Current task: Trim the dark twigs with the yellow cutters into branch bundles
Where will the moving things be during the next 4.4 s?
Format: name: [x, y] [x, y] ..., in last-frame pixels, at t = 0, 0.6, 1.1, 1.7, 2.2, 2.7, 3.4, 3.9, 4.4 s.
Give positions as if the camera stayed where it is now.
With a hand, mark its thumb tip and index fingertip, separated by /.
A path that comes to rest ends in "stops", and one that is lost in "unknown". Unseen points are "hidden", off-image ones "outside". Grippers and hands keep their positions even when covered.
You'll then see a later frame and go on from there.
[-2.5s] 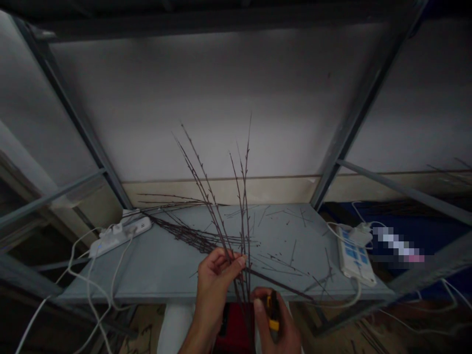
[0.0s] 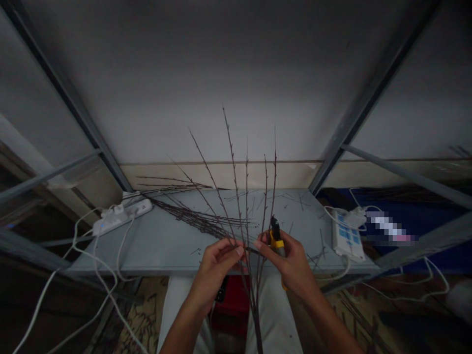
dark forked twig branch: [248, 246] [255, 227] [256, 223] [261, 224] [264, 226] [269, 221] [264, 219] [267, 221] [266, 222]
yellow-handled cutters: [277, 242] [283, 244] [280, 244] [285, 248] [297, 232] [292, 219] [293, 213] [290, 200] [293, 206]
left hand: [243, 247]/[246, 247] [252, 228]/[254, 232] [252, 211]/[254, 217] [258, 209]/[262, 213] [267, 228]/[262, 219] [272, 226]/[267, 216] [265, 221]/[262, 214] [267, 226]/[265, 219] [270, 217]/[271, 219]
right hand: [257, 241]/[263, 242] [261, 239]/[265, 240] [259, 238]/[262, 240] [265, 243]/[267, 243] [283, 233]/[287, 225] [302, 222]/[284, 206] [273, 208]/[275, 213] [265, 201]/[271, 200] [269, 201]/[273, 205]

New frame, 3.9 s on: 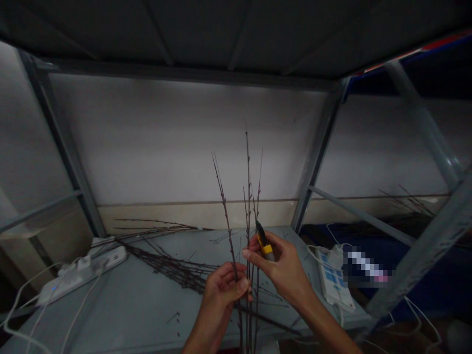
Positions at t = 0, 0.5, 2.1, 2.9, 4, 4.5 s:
dark forked twig branch: [249, 271] [247, 273] [238, 275] [246, 282] [254, 290] [265, 298]
yellow-handled cutters: [266, 248] [269, 254] hidden [273, 244] [289, 259] [297, 265]
left hand: [249, 277]/[247, 269] [251, 267]/[253, 268] [243, 262]/[247, 266] [235, 282]/[236, 268] [247, 298]/[250, 297] [242, 300]/[250, 308]

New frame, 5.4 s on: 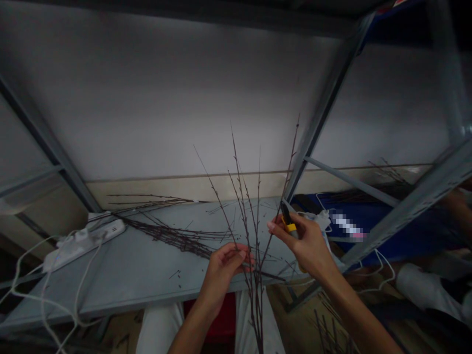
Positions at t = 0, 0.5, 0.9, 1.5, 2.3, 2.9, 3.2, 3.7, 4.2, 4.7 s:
dark forked twig branch: [254, 251] [254, 249] [259, 245] [261, 249] [257, 252] [257, 250] [257, 249] [256, 250] [257, 248] [264, 246]
yellow-handled cutters: [291, 225] [288, 224] [294, 225] [298, 229] [282, 226] [283, 230] [288, 228] [299, 218] [298, 212] [309, 200]
left hand: [246, 250]/[249, 251] [251, 238]/[252, 238] [254, 229]/[256, 234] [256, 227]/[258, 228] [261, 230]/[259, 233] [265, 235]/[261, 233] [261, 231]/[260, 231] [263, 232]/[266, 232] [267, 228]/[271, 230] [283, 223]/[284, 226]
right hand: [270, 223]/[275, 228] [268, 221]/[275, 227] [272, 223]/[279, 228] [278, 224]/[281, 226] [286, 227]/[271, 207] [281, 226]/[270, 212] [278, 224]/[274, 224] [277, 213]/[277, 207] [274, 209]/[276, 203] [284, 197]/[285, 192]

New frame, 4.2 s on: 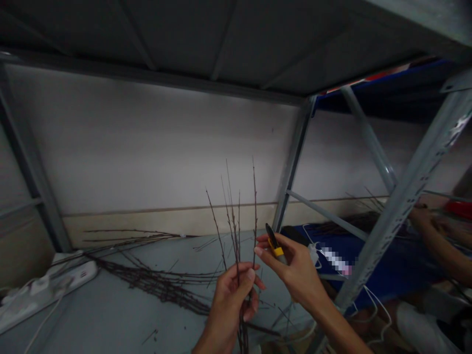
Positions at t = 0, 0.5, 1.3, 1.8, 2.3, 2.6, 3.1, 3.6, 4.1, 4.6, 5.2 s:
dark forked twig branch: [243, 293] [249, 291] [246, 290] [246, 291] [257, 289] [263, 290] [260, 296] [259, 299] [259, 298] [254, 288] [254, 284]
yellow-handled cutters: [278, 251] [286, 239] [290, 242] [285, 240] [285, 236] [287, 236] [283, 236] [284, 243] [281, 245] [278, 243] [283, 237]
left hand: [252, 269]/[257, 271] [265, 264]/[268, 266] [262, 250]/[263, 258] [260, 253]/[261, 250] [264, 255]/[271, 258] [266, 270]/[269, 269] [268, 273]/[269, 278] [260, 272]/[262, 275] [259, 273]/[263, 275] [259, 267]/[263, 270] [264, 253]/[268, 257]
right hand: [257, 249]/[259, 242] [264, 236]/[266, 230] [294, 246]/[281, 223] [285, 243]/[277, 225] [264, 236]/[265, 234] [266, 234]/[269, 236] [263, 235]/[265, 237] [264, 243]/[263, 238] [260, 248]/[261, 239] [258, 245]/[260, 239] [260, 236]/[263, 234]

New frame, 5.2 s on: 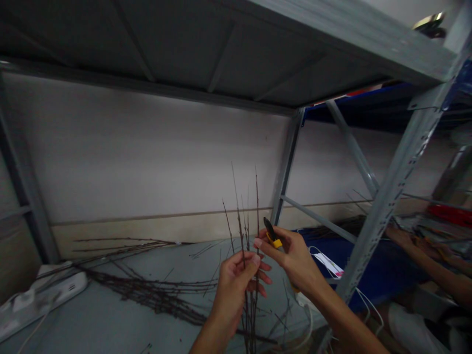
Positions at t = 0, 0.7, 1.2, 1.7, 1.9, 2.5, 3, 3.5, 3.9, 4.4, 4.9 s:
dark forked twig branch: [250, 289] [240, 296] [238, 296] [238, 281] [238, 276] [239, 274] [230, 280] [230, 287] [230, 288] [231, 288] [248, 293]
yellow-handled cutters: [277, 242] [283, 244] [278, 247] [273, 232] [269, 227] [277, 216] [283, 215] [283, 219] [278, 221] [264, 219] [268, 218]
left hand: [259, 258]/[263, 262] [258, 257]/[258, 261] [255, 255]/[254, 259] [251, 255]/[252, 263] [252, 256]/[252, 265] [253, 247]/[256, 251] [246, 248]/[248, 250] [245, 249]/[249, 249] [244, 248]/[248, 250] [249, 253]/[252, 250] [247, 294]/[243, 281]
right hand: [255, 241]/[258, 239] [282, 248]/[273, 229] [280, 251]/[271, 244] [254, 230]/[254, 228] [251, 222]/[251, 223] [257, 208]/[257, 220] [276, 216]/[275, 205] [284, 221]/[281, 218] [283, 224]/[277, 223] [248, 215]/[249, 222] [249, 215]/[253, 221]

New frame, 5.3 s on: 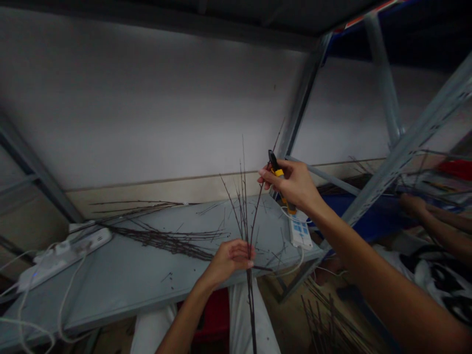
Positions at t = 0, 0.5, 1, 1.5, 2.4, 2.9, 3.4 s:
dark forked twig branch: [249, 241] [245, 232] [242, 217] [249, 230] [241, 236] [237, 237] [241, 232]
yellow-handled cutters: [279, 173] [275, 175] [275, 175] [275, 178] [273, 196] [272, 198] [275, 203]
left hand: [257, 265]/[254, 252] [246, 222]/[246, 220] [240, 169]/[243, 169] [244, 192]/[247, 191] [255, 198]/[252, 199] [256, 199]/[251, 200] [246, 193]/[244, 191]
right hand: [259, 170]/[261, 175] [257, 172]/[258, 177] [256, 172]/[258, 178] [258, 176]/[259, 180] [276, 197]/[263, 181] [275, 198]/[268, 198] [259, 198]/[256, 203]

